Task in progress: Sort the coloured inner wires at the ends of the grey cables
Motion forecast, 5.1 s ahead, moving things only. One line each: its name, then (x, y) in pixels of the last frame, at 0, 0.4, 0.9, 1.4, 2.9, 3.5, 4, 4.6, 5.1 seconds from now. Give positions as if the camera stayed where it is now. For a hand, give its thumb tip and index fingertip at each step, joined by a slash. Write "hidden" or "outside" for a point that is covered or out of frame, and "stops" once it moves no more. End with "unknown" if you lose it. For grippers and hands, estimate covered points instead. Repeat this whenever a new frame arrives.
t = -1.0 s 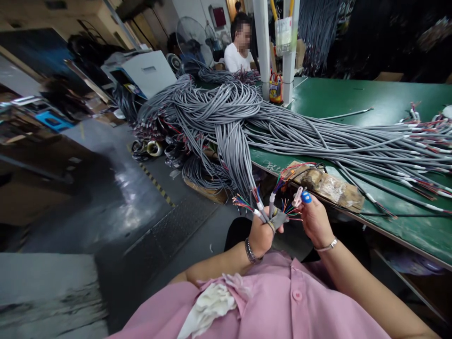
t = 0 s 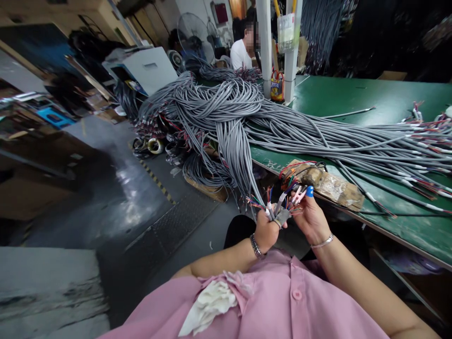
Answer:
bunch of grey cables with coloured wire ends: (273, 214) (273, 213) (269, 217) (269, 212) (271, 213) (264, 212) (263, 210) (264, 211) (271, 216)
left hand: (287, 212)/(286, 224) (288, 212)/(286, 223) (285, 214)/(284, 223) (285, 209)/(284, 218) (285, 215)/(286, 227) (279, 210)/(282, 223) (278, 209)/(282, 221) (279, 211)/(282, 225) (285, 217)/(285, 231)
right hand: (309, 188)/(299, 192) (310, 188)/(298, 192) (311, 190)/(301, 193) (306, 189)/(299, 191) (296, 213)/(292, 213) (286, 210)/(287, 213) (293, 210)/(290, 211) (291, 210)/(290, 212) (287, 208)/(289, 214)

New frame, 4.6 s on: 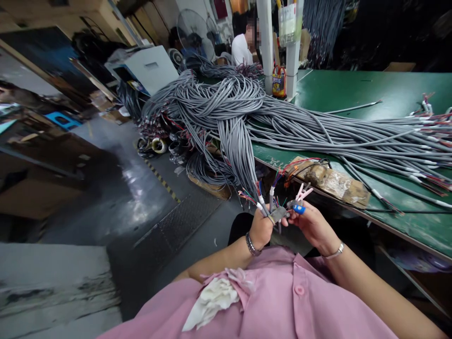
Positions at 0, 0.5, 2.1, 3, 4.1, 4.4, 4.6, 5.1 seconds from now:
bunch of grey cables with coloured wire ends: (268, 209) (274, 214) (278, 207) (277, 206) (274, 211) (278, 212) (280, 210) (274, 214)
left hand: (282, 209)/(286, 223) (289, 215)/(289, 228) (295, 208)/(298, 223) (293, 206)/(297, 219) (292, 211)/(296, 221) (294, 209)/(296, 222) (294, 209)/(295, 223) (291, 213)/(291, 226)
right hand: (295, 208)/(293, 210) (290, 206)/(292, 211) (316, 188)/(299, 194) (314, 186)/(300, 192) (310, 191)/(304, 196) (315, 189)/(300, 194) (312, 187)/(300, 190) (311, 195)/(299, 203)

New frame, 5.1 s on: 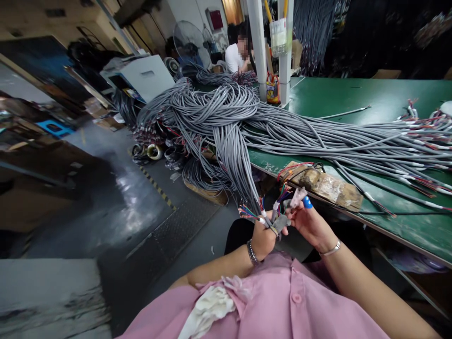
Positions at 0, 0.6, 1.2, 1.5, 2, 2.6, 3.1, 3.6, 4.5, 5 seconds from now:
left hand: (286, 218)/(286, 231) (288, 220)/(287, 233) (282, 216)/(288, 224) (289, 215)/(294, 222) (291, 216)/(295, 222) (291, 216)/(295, 223) (291, 216)/(293, 224) (288, 220)/(290, 226) (287, 222)/(292, 233) (283, 218)/(287, 227)
right hand: (305, 200)/(293, 208) (295, 218)/(292, 217) (305, 203)/(299, 210) (305, 196)/(296, 204) (305, 192)/(297, 197) (305, 193)/(297, 199) (307, 192)/(296, 198) (306, 193)/(295, 198) (292, 216)/(289, 219) (304, 198)/(293, 204)

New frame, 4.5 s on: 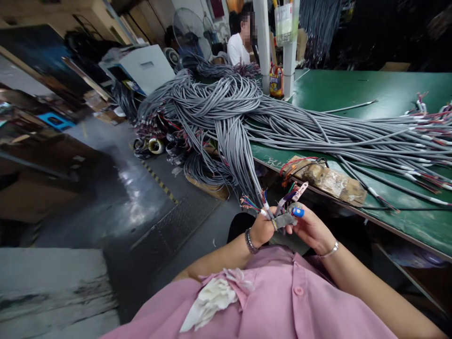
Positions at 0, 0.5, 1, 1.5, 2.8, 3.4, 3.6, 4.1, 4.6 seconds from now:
bunch of grey cables with coloured wire ends: (272, 213) (268, 211) (272, 206) (272, 205) (259, 240) (235, 222) (253, 218) (273, 215) (277, 218)
left hand: (291, 216)/(295, 227) (286, 212)/(289, 221) (289, 204)/(293, 216) (288, 207)/(290, 219) (275, 242)/(280, 234) (250, 220)/(257, 221) (271, 219)/(277, 215) (293, 220)/(293, 220) (292, 229)/(287, 237)
right hand: (295, 210)/(292, 213) (307, 192)/(296, 198) (305, 189)/(299, 194) (311, 189)/(300, 194) (301, 236)/(297, 228) unknown

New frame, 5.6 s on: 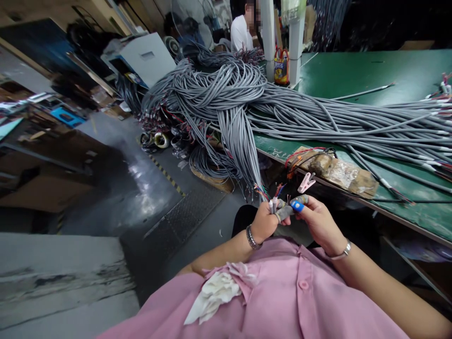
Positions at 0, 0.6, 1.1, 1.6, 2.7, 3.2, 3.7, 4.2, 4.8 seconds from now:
bunch of grey cables with coloured wire ends: (274, 205) (273, 204) (279, 208) (278, 209) (270, 203) (278, 193) (282, 193) (277, 198) (281, 195)
left hand: (294, 210)/(290, 222) (292, 207)/(289, 220) (299, 218)/(289, 229) (296, 216)/(288, 227) (291, 204)/(287, 219) (301, 198)/(296, 212) (304, 198)/(297, 212) (300, 203)/(295, 217) (302, 198)/(296, 214)
right hand: (294, 204)/(295, 207) (298, 203)/(298, 207) (294, 201)/(294, 203) (295, 208)/(294, 210) (321, 188)/(309, 195) (320, 179)/(307, 189) (321, 176)/(304, 186) (317, 180)/(305, 187) (318, 175)/(304, 183)

